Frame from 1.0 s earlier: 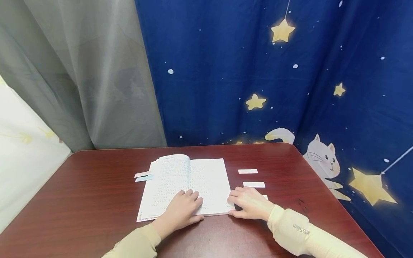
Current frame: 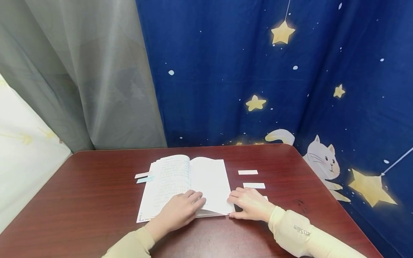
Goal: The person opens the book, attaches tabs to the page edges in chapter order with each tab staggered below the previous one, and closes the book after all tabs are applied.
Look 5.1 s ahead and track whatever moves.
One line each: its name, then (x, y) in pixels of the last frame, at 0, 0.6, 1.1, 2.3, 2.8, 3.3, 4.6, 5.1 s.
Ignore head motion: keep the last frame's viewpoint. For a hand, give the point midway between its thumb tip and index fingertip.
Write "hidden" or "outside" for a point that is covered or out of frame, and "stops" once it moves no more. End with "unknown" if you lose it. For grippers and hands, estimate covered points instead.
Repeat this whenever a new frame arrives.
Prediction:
left hand: (196, 206) (185, 191) (179, 191) (167, 203) (163, 204) (161, 207) (158, 211) (158, 211)
right hand: (226, 210) (228, 210) (228, 211) (190, 184) (179, 179) (178, 179) (177, 206) (178, 211)

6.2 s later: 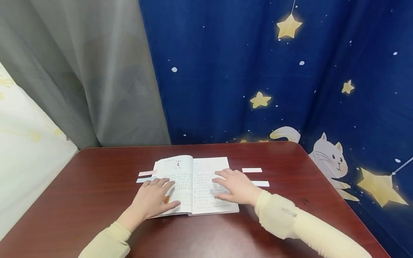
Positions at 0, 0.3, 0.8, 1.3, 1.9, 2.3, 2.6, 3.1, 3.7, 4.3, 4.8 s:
left hand: (172, 194) (188, 182) (215, 181) (233, 186) (249, 197) (245, 200) (246, 199) (246, 198) (246, 196) (247, 194) (241, 189)
right hand: (209, 189) (236, 184) (259, 185) (267, 188) (267, 195) (264, 198) (264, 198) (264, 199) (263, 199) (265, 198) (259, 194)

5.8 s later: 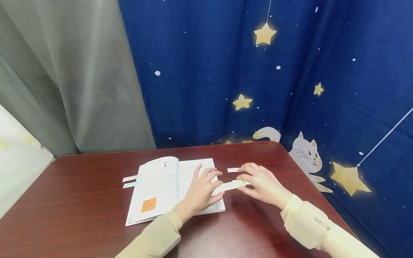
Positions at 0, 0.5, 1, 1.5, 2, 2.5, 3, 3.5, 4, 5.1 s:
yellow sticky tab pad: (230, 186) (230, 186) (229, 187) (229, 187) (228, 186) (228, 187) (227, 188) (227, 187) (228, 187) (243, 192)
single yellow sticky tab: hidden hidden hidden hidden hidden hidden (229, 189) (228, 192) (230, 192) (249, 176)
left hand: (219, 189) (218, 189) (218, 190) (219, 190) (222, 187) (220, 190) (219, 191) (219, 190) (220, 191) (234, 194)
right hand: (234, 185) (233, 186) (235, 187) (235, 189) (238, 187) (236, 186) (231, 191) (228, 197) (231, 195) (256, 179)

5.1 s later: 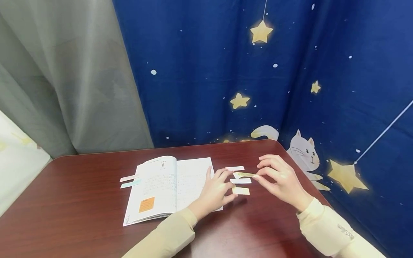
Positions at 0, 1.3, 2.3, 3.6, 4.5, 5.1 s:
yellow sticky tab pad: (240, 191) (250, 197) (242, 197) stops
single yellow sticky tab: (245, 175) (250, 179) (221, 182) stops
left hand: (232, 193) (236, 201) (204, 183) (209, 191) (211, 196) (212, 196)
right hand: (253, 178) (258, 179) (227, 180) stops

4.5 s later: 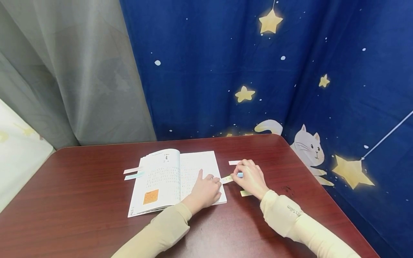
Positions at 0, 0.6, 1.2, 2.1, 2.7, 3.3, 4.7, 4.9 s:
green-covered paperback book: (179, 180) (179, 180) (179, 180) (179, 180) (179, 180) (179, 180) (198, 175) (201, 175)
left hand: (215, 190) (216, 190) (216, 191) (182, 193) (151, 207) (136, 205) (189, 194) (190, 201)
right hand: (230, 177) (232, 176) (232, 177) (228, 173) (215, 185) (209, 201) (214, 181) (217, 180)

